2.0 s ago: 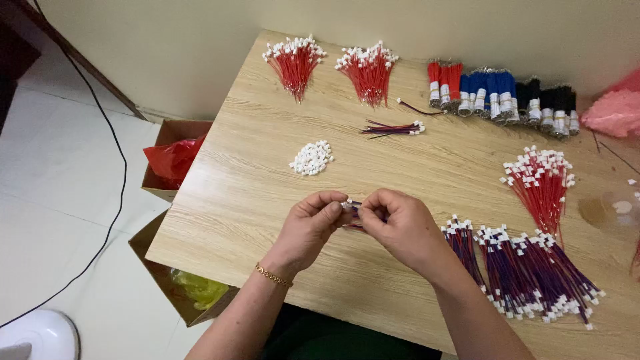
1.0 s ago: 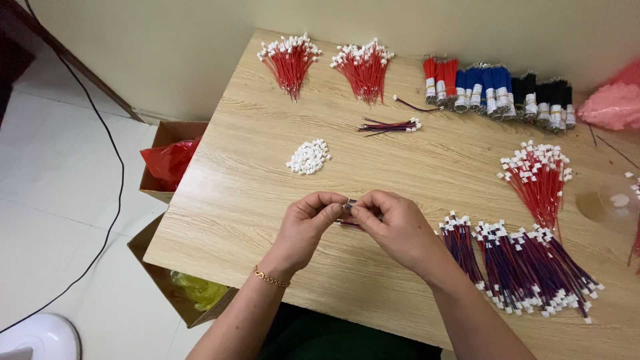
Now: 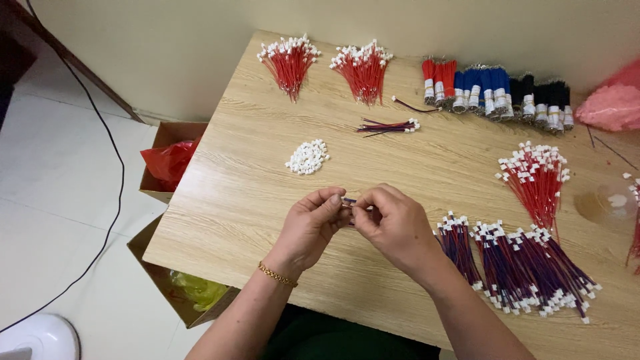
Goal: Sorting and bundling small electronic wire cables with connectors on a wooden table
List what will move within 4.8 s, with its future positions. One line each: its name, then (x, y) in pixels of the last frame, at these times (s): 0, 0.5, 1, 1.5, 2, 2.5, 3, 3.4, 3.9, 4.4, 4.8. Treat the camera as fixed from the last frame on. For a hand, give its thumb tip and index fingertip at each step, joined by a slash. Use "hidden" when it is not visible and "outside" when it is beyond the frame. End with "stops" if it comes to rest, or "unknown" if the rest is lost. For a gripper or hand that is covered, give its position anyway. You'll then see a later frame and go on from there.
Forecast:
small bunch of red-blue-black cables: (390, 127) (390, 127) (390, 127) (389, 123) (371, 154) stops
three-wire cable with white connector: (354, 202) (356, 201) (355, 200) (373, 202) (373, 202) (373, 202) hidden hidden hidden hidden hidden
three-wire cable with white connector: hidden hidden hidden hidden hidden (399, 152) (372, 196) (380, 203) (364, 209) stops
left hand: (338, 197)/(344, 191) (342, 199)/(346, 193) (345, 196)/(347, 191) (334, 196)/(336, 192) (332, 202)/(336, 198) (327, 198)/(330, 189) (374, 199)/(373, 189) (343, 205)/(347, 207) (360, 217)/(360, 220) (344, 203)/(354, 207) (350, 207)/(352, 207)
right hand: (355, 209)/(358, 208) (359, 203)/(362, 208) (353, 201)/(356, 200) (416, 130)/(401, 116) (393, 168)/(398, 155) (407, 161)/(411, 149) (384, 201)/(381, 174) (419, 213)/(413, 178) (374, 217)/(371, 212) (371, 213)/(372, 212) (368, 215)/(370, 215)

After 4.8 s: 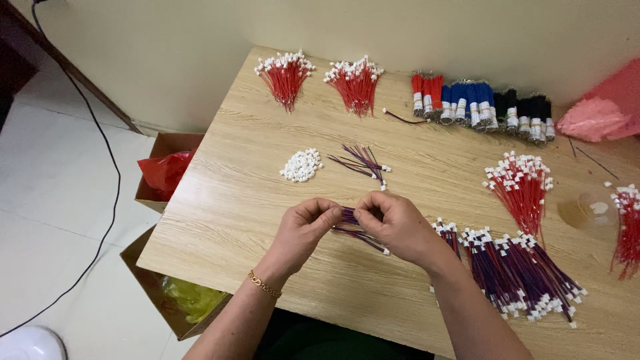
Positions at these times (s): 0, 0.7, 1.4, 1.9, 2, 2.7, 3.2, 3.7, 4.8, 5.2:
three-wire cable with white connector: (350, 209) (340, 217) (366, 195) (359, 190) (357, 195) (350, 208) stops
small white connector housing: hidden hidden hidden (336, 186) (337, 191) (337, 206) stops
left hand: (340, 210)/(342, 210) (331, 216)/(331, 216) (322, 165)/(322, 165) (333, 183)/(339, 177) (331, 188)/(337, 184) (334, 205)/(340, 203) (337, 208)/(340, 209) (337, 208)/(341, 207) (327, 203)/(333, 200) (330, 204)/(338, 201)
right hand: (356, 218)/(359, 217) (342, 221)/(339, 219) (363, 199)/(362, 199) (356, 191)/(359, 193) (352, 196)/(357, 196) (346, 207)/(345, 209) (347, 211)/(347, 213) (346, 212)/(348, 213) (353, 208)/(352, 211) (354, 213)/(354, 217)

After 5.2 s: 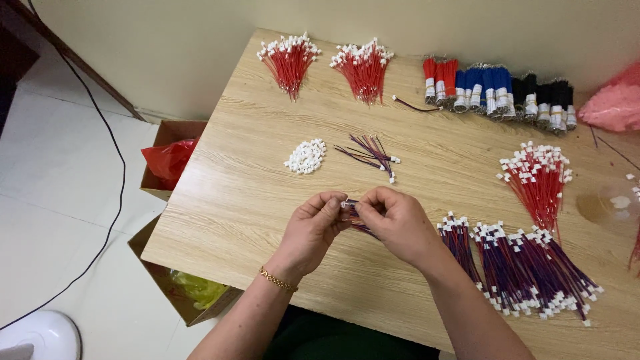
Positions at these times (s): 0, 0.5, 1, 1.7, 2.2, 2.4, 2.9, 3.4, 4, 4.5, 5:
three-wire cable with white connector: (357, 203) (359, 204) (360, 205) (358, 205) (359, 206) (358, 207) (354, 205) (352, 207) (349, 204) (344, 215) (346, 221)
small white connector housing: (343, 203) (346, 204) (347, 205) (348, 205) (348, 206) (347, 208) (342, 203) (343, 205) (340, 202) (335, 211) (339, 216)
left hand: (336, 198)/(345, 196) (340, 201)/(347, 197) (341, 203)/(348, 200) (342, 203)/(348, 198) (344, 205)/(350, 202) (344, 205)/(349, 202) (338, 203)/(342, 194) (338, 207)/(343, 203) (333, 201)/(339, 198) (328, 207)/(336, 204) (332, 213)/(340, 209)
right hand: (361, 209)/(361, 213) (364, 211)/(364, 215) (362, 212)/(365, 218) (358, 209)/(362, 215) (356, 214)/(360, 218) (354, 214)/(357, 217) (349, 211)/(351, 214) (344, 213)/(346, 218) (344, 211)/(340, 201) (335, 227)/(335, 225) (345, 227)/(349, 234)

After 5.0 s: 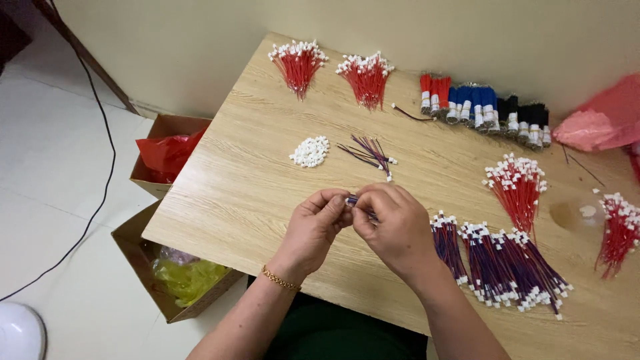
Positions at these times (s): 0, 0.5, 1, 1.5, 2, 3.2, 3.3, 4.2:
three-wire cable with white connector: (356, 202) (366, 205) (371, 205) (362, 212) (368, 194) hidden hidden hidden
small white connector housing: (347, 200) (353, 204) (360, 203) (353, 210) (348, 190) hidden hidden hidden
three-wire cable with white connector: hidden hidden hidden hidden hidden (397, 175) (396, 180) (373, 195)
left hand: (340, 197)/(347, 194) (347, 202)/(353, 198) (358, 200)/(364, 198) (348, 208)/(355, 206) (343, 192)/(347, 191) (396, 181)/(396, 173) (397, 183)/(396, 181) (369, 200)/(369, 201)
right hand: (357, 205)/(361, 210) (368, 211)/(372, 215) (374, 209)/(379, 214) (363, 219)/(365, 216) (372, 192)/(377, 190) (401, 177)/(407, 160) (400, 183)/(407, 165) (377, 199)/(378, 197)

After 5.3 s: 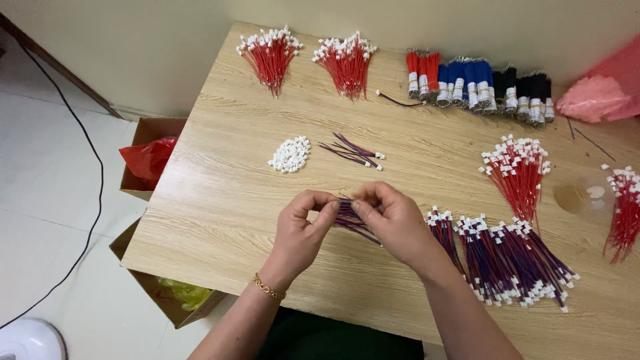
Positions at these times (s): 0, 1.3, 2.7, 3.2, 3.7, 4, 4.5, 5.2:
small white connector housing: hidden hidden hidden (308, 192) (338, 207) (338, 208) (337, 208) (333, 204)
left hand: (335, 203)/(337, 201) (336, 200)/(345, 202) (285, 172)/(282, 170) (311, 189)/(308, 186) (329, 202)/(338, 200) (329, 203)/(336, 200) (329, 206)/(336, 202) (327, 199)/(333, 198)
right hand: (355, 205)/(354, 198) (352, 208)/(354, 209) (346, 207)/(346, 208) (348, 209)/(349, 212) (352, 214)/(354, 217) (351, 218)/(353, 220) (350, 214)/(353, 216) (343, 214)/(338, 206)

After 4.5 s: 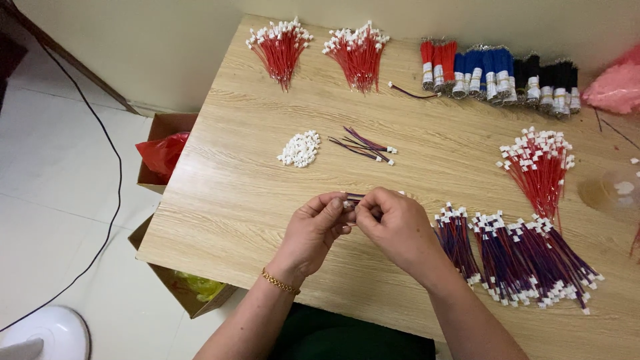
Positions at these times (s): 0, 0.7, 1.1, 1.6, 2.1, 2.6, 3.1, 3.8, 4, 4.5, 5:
three-wire cable with white connector: (360, 205) (353, 201) (353, 201) (355, 200) (356, 199) (371, 191) (371, 191) hidden hidden hidden hidden
small white connector housing: (346, 203) (342, 200) (343, 199) (344, 198) (348, 198) (342, 190) hidden hidden hidden hidden hidden
three-wire cable with white connector: hidden hidden hidden hidden hidden (368, 150) (376, 153) (371, 199) (371, 197) (355, 202) (355, 196)
left hand: (338, 201)/(345, 197) (336, 194)/(342, 193) (336, 194)/(342, 190) (338, 197)/(342, 191) (344, 198)/(346, 192) (336, 201)/(337, 195) (357, 184)/(357, 162) (344, 201)/(348, 205) (336, 201)/(339, 203) (351, 211)/(350, 213) (345, 199)/(348, 196)
right hand: (359, 210)/(362, 212) (351, 210)/(346, 202) (352, 210)/(355, 209) (358, 207)/(364, 208) (354, 205)/(359, 207) (388, 170)/(395, 160) (393, 168)/(396, 166) (404, 215)/(399, 207) (415, 202)/(409, 191) (362, 210)/(360, 208) (363, 206)/(364, 207)

